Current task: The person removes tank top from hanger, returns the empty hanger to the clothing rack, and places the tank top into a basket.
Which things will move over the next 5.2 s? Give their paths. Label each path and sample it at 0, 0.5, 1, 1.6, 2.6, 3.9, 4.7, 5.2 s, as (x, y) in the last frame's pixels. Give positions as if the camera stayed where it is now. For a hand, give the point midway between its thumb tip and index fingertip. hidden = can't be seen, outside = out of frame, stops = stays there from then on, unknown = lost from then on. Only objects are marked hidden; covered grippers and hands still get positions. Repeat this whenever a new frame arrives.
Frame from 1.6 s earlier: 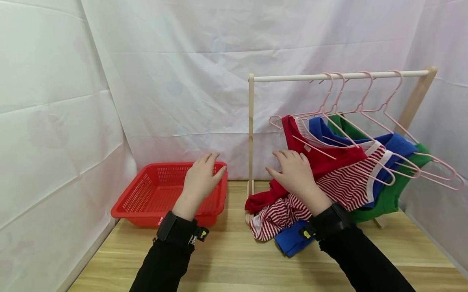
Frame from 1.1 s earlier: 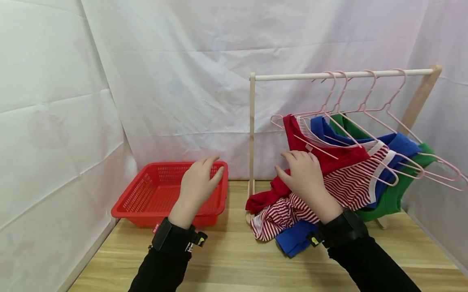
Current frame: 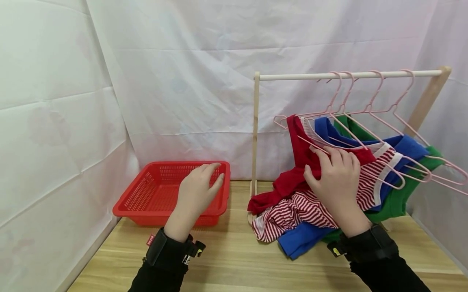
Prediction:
red tank top: (303, 161) (303, 161) (303, 161) (309, 163) (299, 162) (306, 170) (308, 176) (302, 182)
pink wire hanger: (328, 112) (328, 112) (328, 112) (327, 112) (319, 103) (343, 110) (355, 121) (338, 132)
left hand: (221, 172) (225, 177) (228, 177) (228, 178) (229, 179) (235, 180) (231, 182) (226, 179)
right hand: (315, 158) (332, 154) (362, 147) (371, 152) (362, 144) (381, 158) (384, 173) (376, 177)

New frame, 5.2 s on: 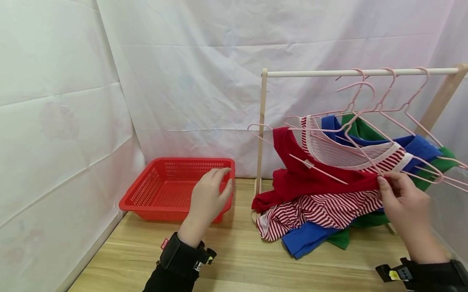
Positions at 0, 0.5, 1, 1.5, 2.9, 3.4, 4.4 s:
red tank top: (309, 180) (298, 186) (289, 190) (281, 193) stops
pink wire hanger: (346, 131) (321, 136) (301, 142) (286, 149) (277, 150) (276, 152) (284, 162)
left hand: (231, 176) (227, 169) (231, 164) (231, 162) (228, 168) (225, 170) (231, 173)
right hand: (385, 178) (365, 179) (345, 180) (332, 182) (324, 171) (323, 173) (313, 176)

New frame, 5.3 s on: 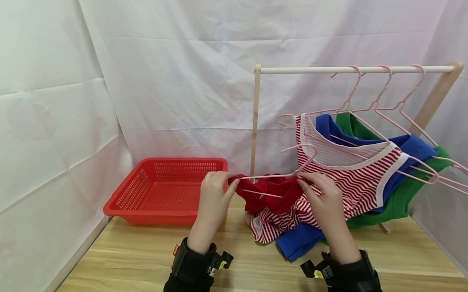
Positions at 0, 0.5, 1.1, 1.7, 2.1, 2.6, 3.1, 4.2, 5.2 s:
pink wire hanger: (297, 173) (297, 173) (306, 171) (314, 167) (317, 167) (314, 167) (307, 170) (289, 158) (260, 146)
left hand: (238, 179) (232, 176) (221, 173) (216, 172) (217, 176) (228, 181) (232, 184) (208, 171) (185, 168)
right hand: (301, 179) (302, 179) (310, 177) (317, 175) (320, 173) (319, 174) (313, 177) stops

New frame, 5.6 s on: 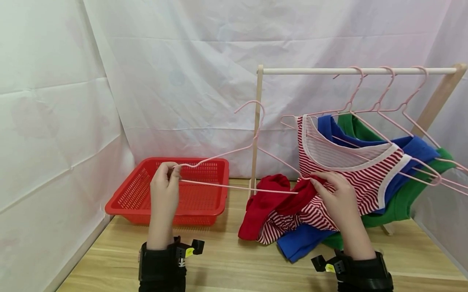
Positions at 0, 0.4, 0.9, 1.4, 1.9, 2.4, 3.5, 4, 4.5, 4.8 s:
red tank top: (270, 199) (271, 198) (270, 199) (273, 215) stops
pink wire hanger: (254, 144) (245, 141) (236, 130) (242, 139) (254, 144) (256, 144) (282, 150) (306, 151) (328, 143) (341, 138)
left hand: (178, 167) (169, 168) (164, 168) (169, 168) (175, 169) (177, 169) (199, 170) (197, 170) (205, 174) (209, 176)
right hand: (315, 178) (319, 178) (318, 181) (320, 176) (312, 178) (314, 187) (344, 197) (368, 201) (395, 198) (410, 193)

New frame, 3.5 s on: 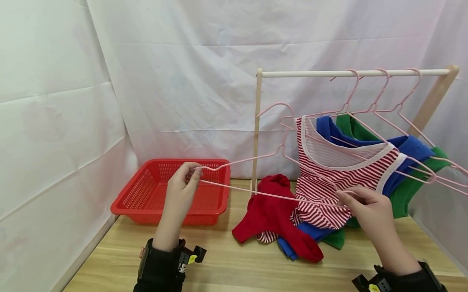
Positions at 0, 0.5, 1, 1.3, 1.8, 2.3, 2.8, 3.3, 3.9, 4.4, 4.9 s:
pink wire hanger: (282, 150) (305, 151) (325, 143) (338, 138) (344, 135) (329, 125) (321, 106) (302, 102) (292, 110) stops
left hand: (201, 170) (200, 170) (207, 174) (211, 175) (210, 175) (216, 173) (221, 174) (224, 174) (224, 176) (225, 177) (228, 180)
right hand: (341, 195) (365, 199) (391, 195) (406, 191) (415, 190) (398, 179) (377, 168) (356, 157) (346, 160) (343, 158) (341, 159)

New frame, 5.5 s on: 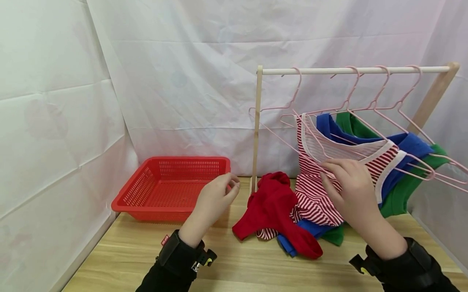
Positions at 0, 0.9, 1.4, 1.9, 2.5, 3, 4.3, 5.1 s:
red tank top: (273, 211) (273, 211) (273, 209) (273, 209) (278, 205) (270, 204) (270, 202) (266, 198)
left hand: (239, 187) (253, 209) (251, 231) (249, 237) (250, 201) (248, 176) (269, 203) (257, 200)
right hand: (321, 171) (288, 218) (287, 225) (289, 229) (293, 218) (293, 200) (290, 205) (290, 209)

